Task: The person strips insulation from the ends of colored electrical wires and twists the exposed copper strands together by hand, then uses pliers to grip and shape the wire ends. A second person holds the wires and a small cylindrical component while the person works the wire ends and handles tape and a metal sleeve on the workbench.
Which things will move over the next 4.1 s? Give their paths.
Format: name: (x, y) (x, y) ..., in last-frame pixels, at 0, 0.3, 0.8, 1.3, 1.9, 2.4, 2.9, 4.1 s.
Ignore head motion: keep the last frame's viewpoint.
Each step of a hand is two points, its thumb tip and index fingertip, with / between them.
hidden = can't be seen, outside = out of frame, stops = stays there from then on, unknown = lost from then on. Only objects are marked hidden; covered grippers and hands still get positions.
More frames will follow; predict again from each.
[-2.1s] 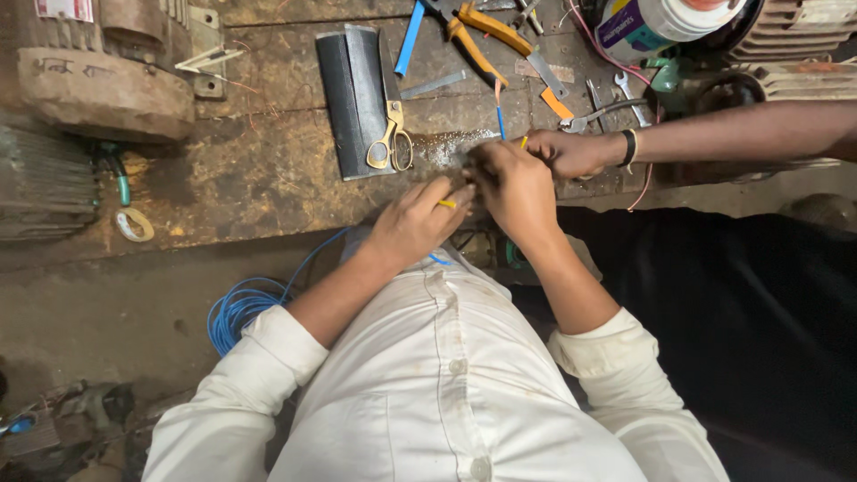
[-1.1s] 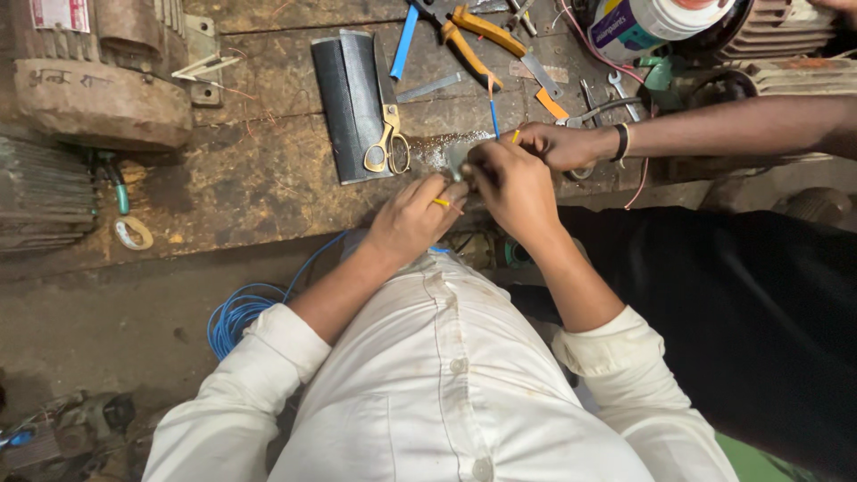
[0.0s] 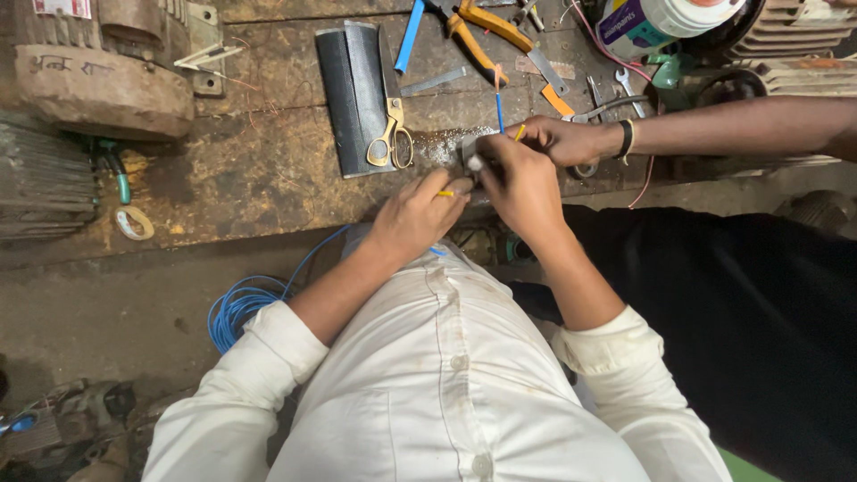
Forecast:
small strip of grey-black rubber tape: (471, 155) (463, 209) (465, 163) (475, 149) (458, 202) (473, 146) (464, 202) (468, 165)
right hand: (482, 167)/(480, 143) (480, 212)/(474, 188) (476, 159)/(480, 153) (472, 154)/(482, 145) (479, 209)/(471, 198) (471, 163)/(484, 153) (484, 212)/(479, 202) (488, 163)/(488, 146)

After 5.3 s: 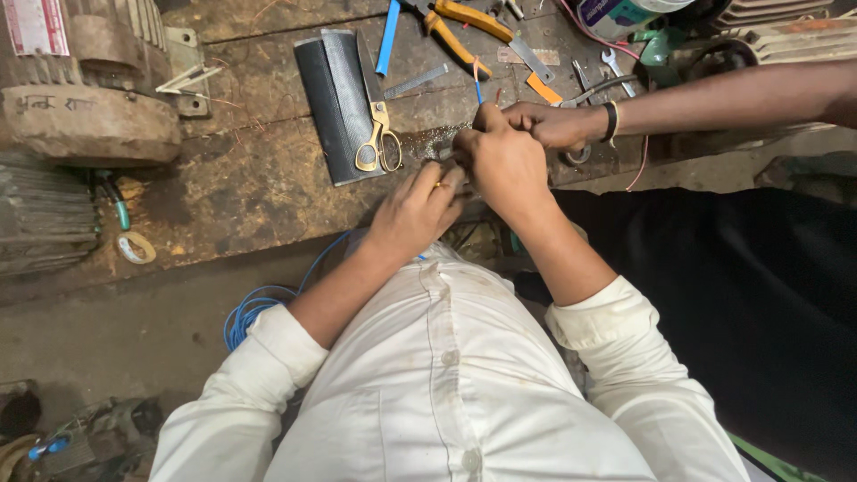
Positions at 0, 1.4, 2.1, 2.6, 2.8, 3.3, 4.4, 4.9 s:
small strip of grey-black rubber tape: (462, 145) (473, 188) (465, 150) (468, 179) (466, 179) (464, 147) (479, 158) (469, 147)
left hand: (453, 199)/(456, 175) (467, 192)/(473, 189) (462, 187)/(461, 168) (462, 179)/(470, 178) (464, 178)/(472, 177) (463, 188)/(460, 165) (466, 181)/(463, 168) (470, 182)/(468, 163)
right hand: (463, 157)/(464, 146) (489, 211)/(487, 192) (480, 160)/(473, 139) (488, 194)/(481, 178) (490, 194)/(481, 179) (473, 145)/(476, 143) (488, 161)/(488, 148) (483, 160)/(480, 142)

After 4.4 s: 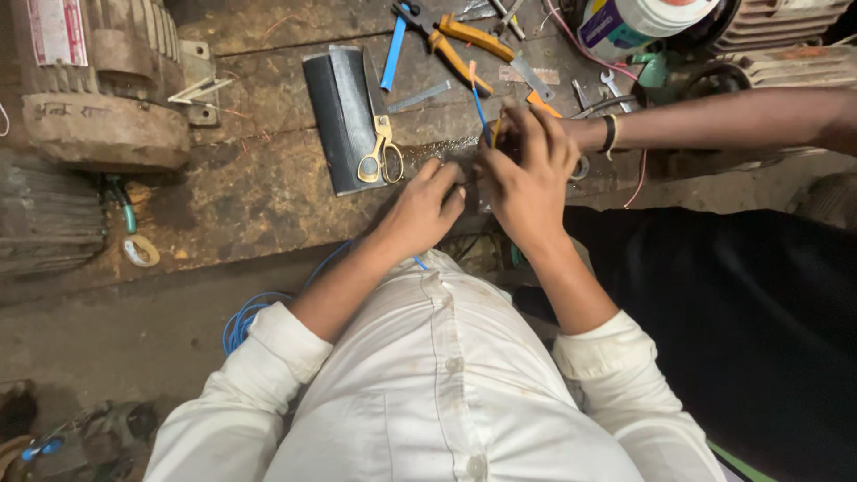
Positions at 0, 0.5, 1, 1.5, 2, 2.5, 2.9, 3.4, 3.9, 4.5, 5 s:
black electrical tape roll: (576, 166) (576, 166) (576, 166) (576, 166) (576, 166) (576, 166) (577, 173) (515, 235) (463, 211) (492, 218) (488, 225)
spliced cable with red, yellow and blue wires: (469, 185) (471, 182) (473, 182) (465, 179) (476, 184) (465, 184) (459, 192) (460, 206) (439, 211) (472, 197) (473, 191)
left hand: (462, 196)/(459, 183) (466, 197)/(465, 179) (467, 190)/(472, 190) (459, 200)/(457, 178) (465, 205)/(472, 188) (480, 186)/(476, 180) (468, 177)/(473, 186) (422, 234)/(421, 215) (413, 240)/(403, 224) (454, 217)/(454, 194) (408, 190)/(439, 158)
right hand: (484, 177)/(484, 165) (479, 176)/(476, 159) (490, 198)/(481, 183) (477, 174)/(478, 161) (482, 187)/(473, 163) (581, 224)/(586, 211) (568, 194)/(591, 170) (525, 242)/(523, 228) (480, 232)/(466, 203) (512, 237)/(493, 208) (512, 241)/(485, 196)

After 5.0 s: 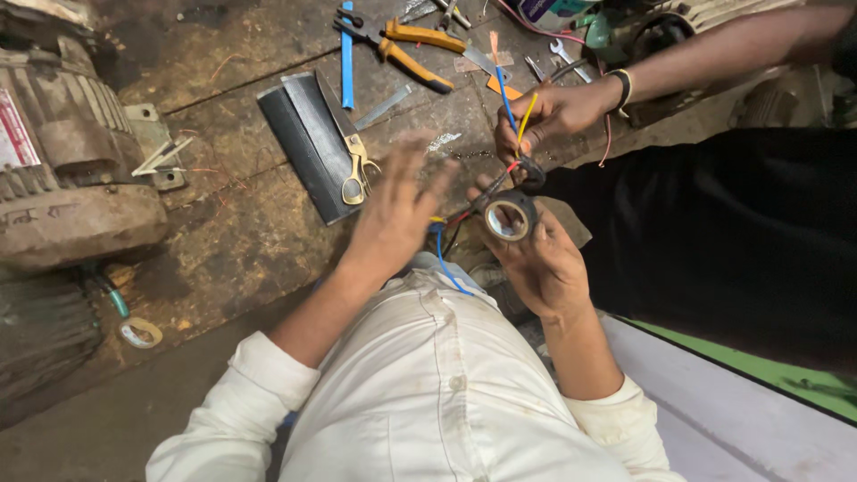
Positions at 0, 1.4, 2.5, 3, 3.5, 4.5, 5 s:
black electrical tape roll: (509, 217) (490, 216) (491, 207) (483, 209) (456, 179) (485, 206) (453, 166)
spliced cable with red, yellow and blue wires: (490, 189) (486, 173) (499, 180) (493, 184) (487, 179) (488, 176) (484, 171)
left hand: (415, 199)/(440, 162) (478, 214)/(466, 208) (472, 215)/(469, 195) (464, 207)/(451, 200) (468, 188)/(449, 196) (461, 195)/(449, 186) (468, 176)/(459, 185)
right hand: (542, 228)/(500, 190) (499, 235)/(502, 222) (511, 236)/(496, 207) (496, 215)/(504, 172) (490, 206)/(497, 188) (494, 191)/(505, 180) (482, 201)/(491, 185)

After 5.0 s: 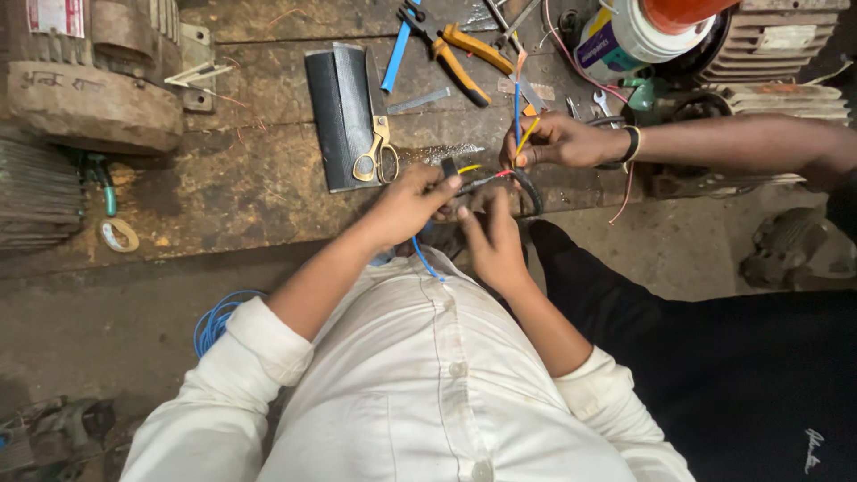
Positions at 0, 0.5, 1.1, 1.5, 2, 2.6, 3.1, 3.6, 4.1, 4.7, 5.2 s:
black electrical tape roll: (450, 171) (458, 161) (459, 173) (455, 172) (465, 155) (475, 202) (469, 159) (488, 185) (468, 161) (496, 172) (474, 171)
left hand: (459, 184)/(450, 192) (462, 191)/(441, 190) (462, 204)/(447, 192) (462, 182)/(453, 190) (472, 175)/(452, 178) (466, 186)/(455, 178) (478, 172)/(457, 185) (465, 188)/(465, 169) (481, 175)/(466, 183) (474, 182)/(468, 171) (481, 176)/(473, 192)
right hand: (466, 213)/(479, 200) (485, 196)/(500, 179) (483, 191)/(496, 168) (470, 210)/(484, 200) (491, 196)/(503, 187) (485, 201)/(501, 185) (493, 202)/(506, 199) (508, 179)/(518, 178) (493, 210)/(506, 209) (512, 173)/(523, 166) (489, 204)/(495, 186)

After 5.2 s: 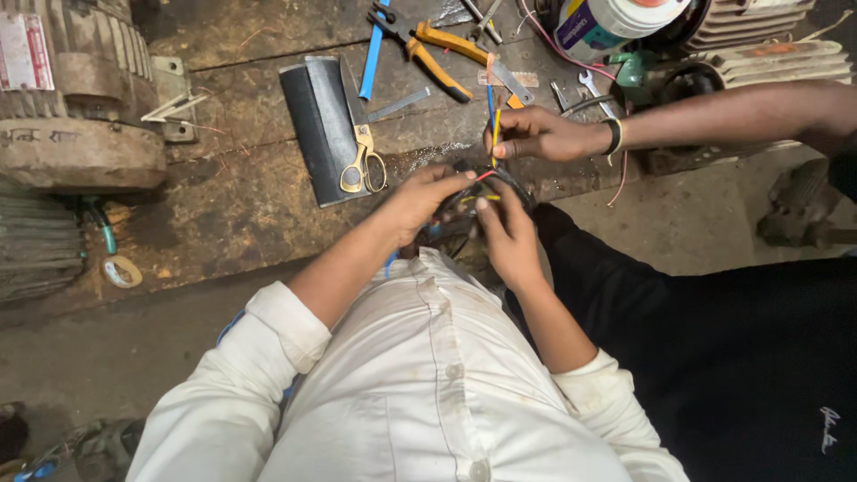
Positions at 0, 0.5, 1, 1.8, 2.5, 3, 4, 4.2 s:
black electrical tape roll: (463, 171) (475, 160) (467, 166) (458, 168) (562, 317) (499, 262) (422, 225) (417, 224)
spliced cable with red, yellow and blue wires: (467, 185) (467, 185) (467, 182) (470, 181) (474, 193) (460, 209) (436, 197) (433, 195)
left hand: (471, 176)/(465, 192) (465, 193)/(453, 183) (466, 174)/(456, 181) (470, 175)/(460, 164) (486, 193)/(475, 185) (442, 221)/(439, 212) (394, 222)/(390, 195) (396, 223)/(400, 200)
right hand: (481, 205)/(486, 185) (494, 171)/(482, 167) (489, 204)/(492, 183) (475, 191)/(467, 178) (583, 339)/(540, 311) (512, 266)/(501, 258) (418, 236)/(422, 234) (417, 238)/(417, 231)

